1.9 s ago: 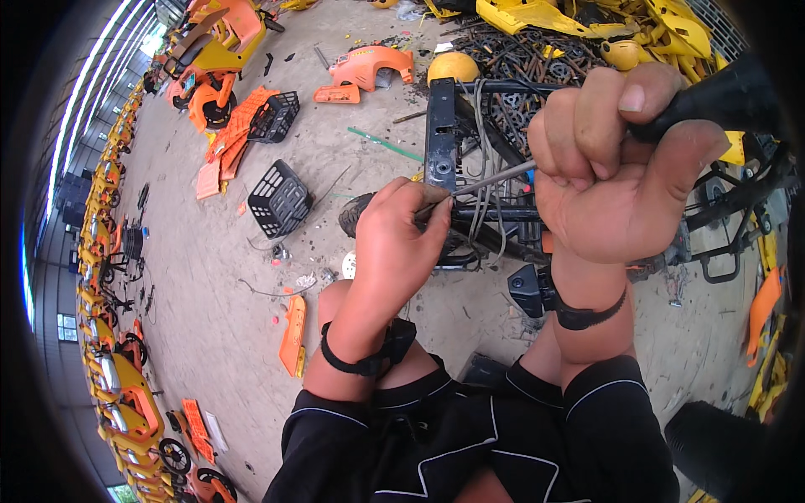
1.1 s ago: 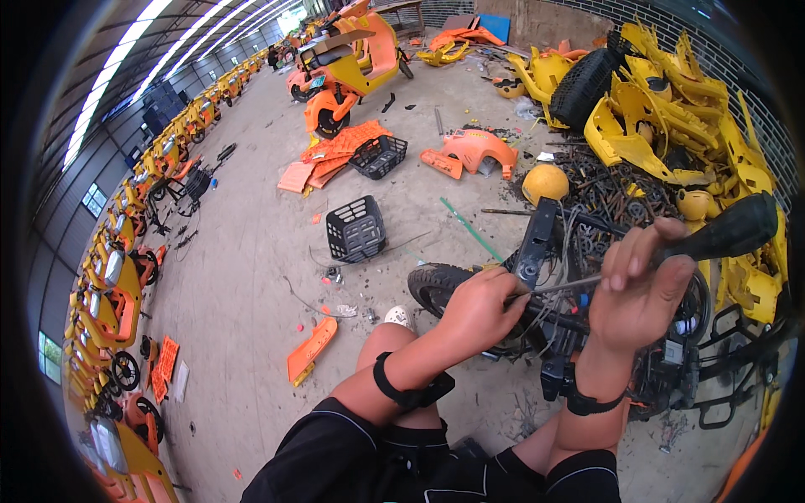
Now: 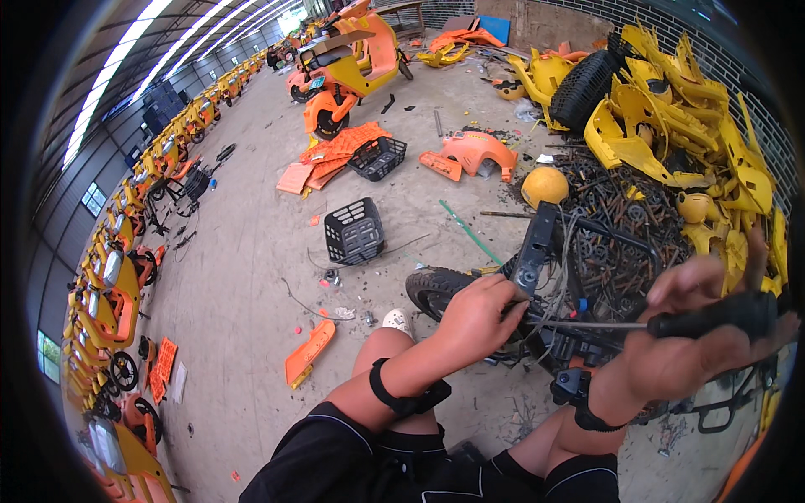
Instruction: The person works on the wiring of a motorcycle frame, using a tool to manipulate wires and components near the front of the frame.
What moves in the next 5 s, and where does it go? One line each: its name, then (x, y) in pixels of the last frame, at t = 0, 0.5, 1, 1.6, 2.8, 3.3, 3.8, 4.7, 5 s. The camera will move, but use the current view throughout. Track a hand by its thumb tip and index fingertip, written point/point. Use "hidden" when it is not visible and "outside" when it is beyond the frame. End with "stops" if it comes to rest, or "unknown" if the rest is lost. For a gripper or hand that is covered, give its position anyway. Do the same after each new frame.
long screwdriver with black handle: (654, 326) (659, 328) (672, 323) (667, 321) hidden hidden (646, 341) (631, 232) (632, 245)
left hand: (522, 309)/(516, 302) (522, 306)/(518, 299) (520, 304)/(519, 293) (519, 296)/(521, 286) (516, 304)/(521, 296) stops
right hand: (739, 365)/(782, 272) (763, 323)/(780, 276) (774, 327)/(781, 277) unknown

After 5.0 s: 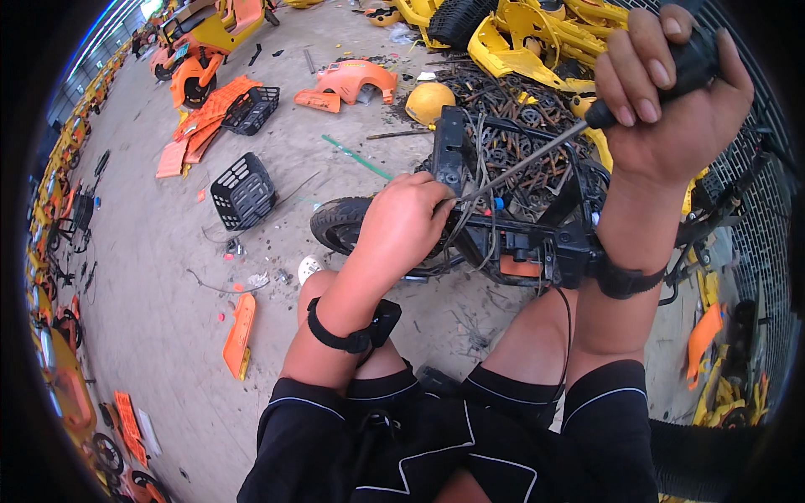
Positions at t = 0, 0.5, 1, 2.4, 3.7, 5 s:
long screwdriver with black handle: (586, 122) (545, 108) (530, 108) (464, 67) (437, 61) (535, 91)

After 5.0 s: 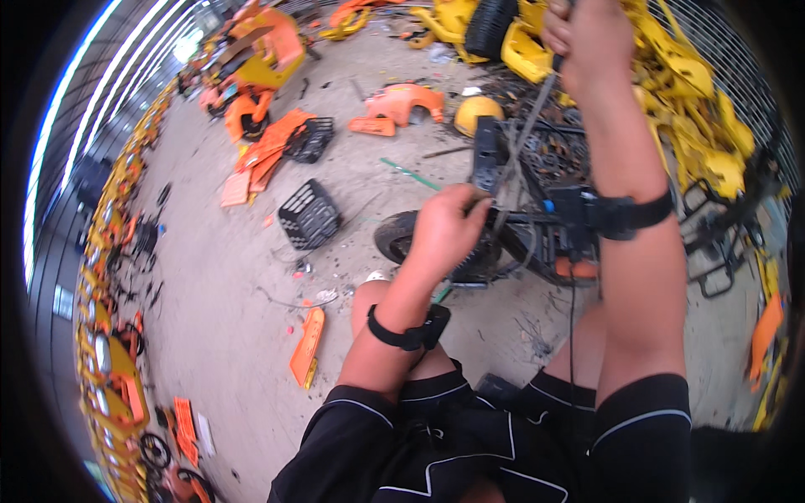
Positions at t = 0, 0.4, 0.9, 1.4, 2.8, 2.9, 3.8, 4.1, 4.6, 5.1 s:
long screwdriver with black handle: (547, 86) (563, 99) (517, 85) (485, 75) (655, 184) (654, 185) (640, 189) (643, 183) (647, 186) (636, 181)
right hand: outside outside/(589, 11) outside outside (773, 211)/(748, 182) (770, 209)/(743, 181) (764, 211)/(726, 190) (774, 221)/(736, 189) (760, 216)/(719, 181) (749, 180)/(700, 160)

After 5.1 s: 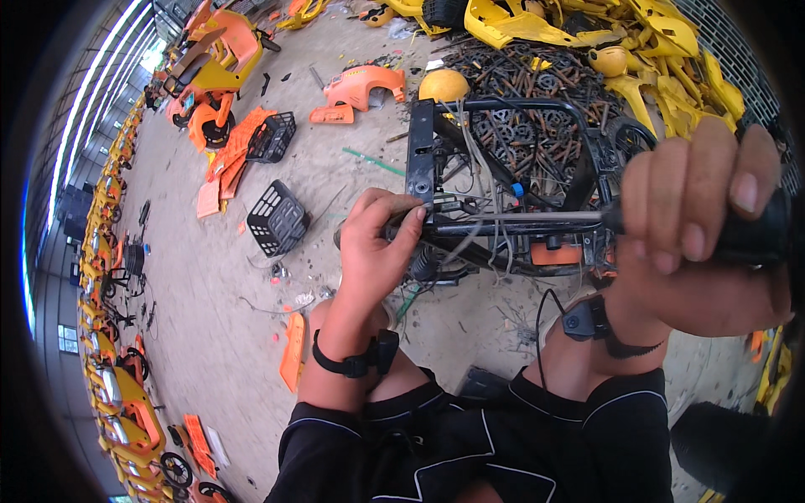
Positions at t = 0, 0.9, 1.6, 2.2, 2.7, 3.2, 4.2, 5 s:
long screwdriver with black handle: (604, 218) (595, 192) (592, 195) (587, 178) (578, 176) (516, 74) (453, 57) (341, 92)
left hand: (419, 214)/(416, 204) (421, 218)/(419, 214) (425, 219)/(420, 213) (425, 218)/(421, 212) (423, 218)/(418, 209) (431, 210)/(426, 204) (432, 210)/(427, 201) (431, 217)/(432, 199)

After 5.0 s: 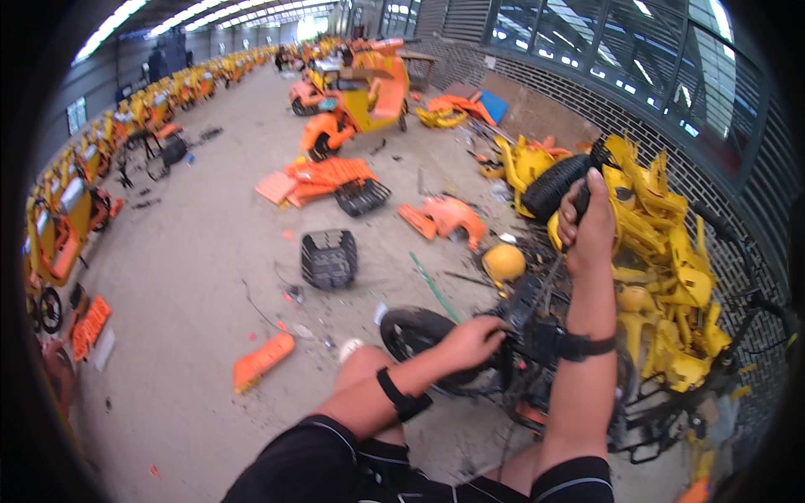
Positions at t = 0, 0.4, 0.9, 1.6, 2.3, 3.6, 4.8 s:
long screwdriver with black handle: (560, 260) (571, 262) (577, 265) (579, 273) (583, 272) (573, 273) (617, 351)
right hand: (593, 170)/(572, 193) (614, 178)/(590, 200) (627, 190)/(602, 208) (639, 195)/(614, 211) (644, 200)/(621, 217) (634, 197)/(607, 207) (697, 370)/(678, 352)

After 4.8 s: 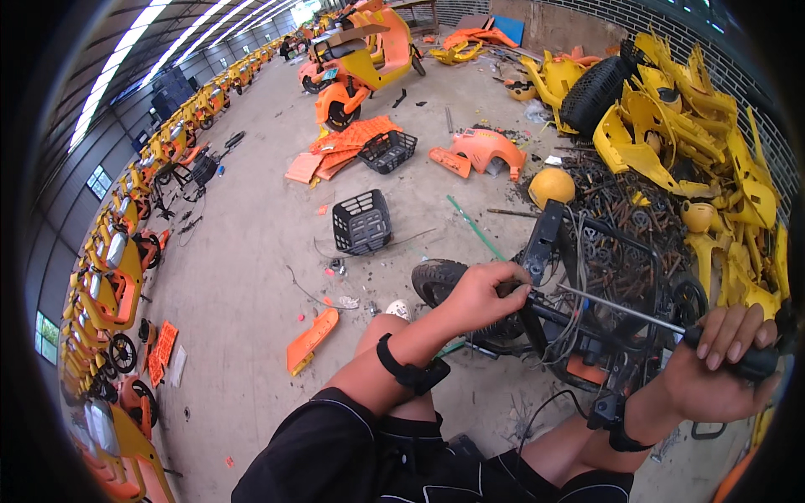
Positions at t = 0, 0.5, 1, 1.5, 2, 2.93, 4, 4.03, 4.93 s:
long screwdriver with black handle: (667, 324) (651, 316) (654, 304) (649, 315) (646, 317) (651, 328) stops
right hand: (771, 378)/(754, 339) (782, 339)/(761, 310) (775, 345)/(755, 303) (762, 343)/(746, 322) (761, 342)/(746, 317) (764, 349)/(738, 315) (760, 369)/(739, 333) stops

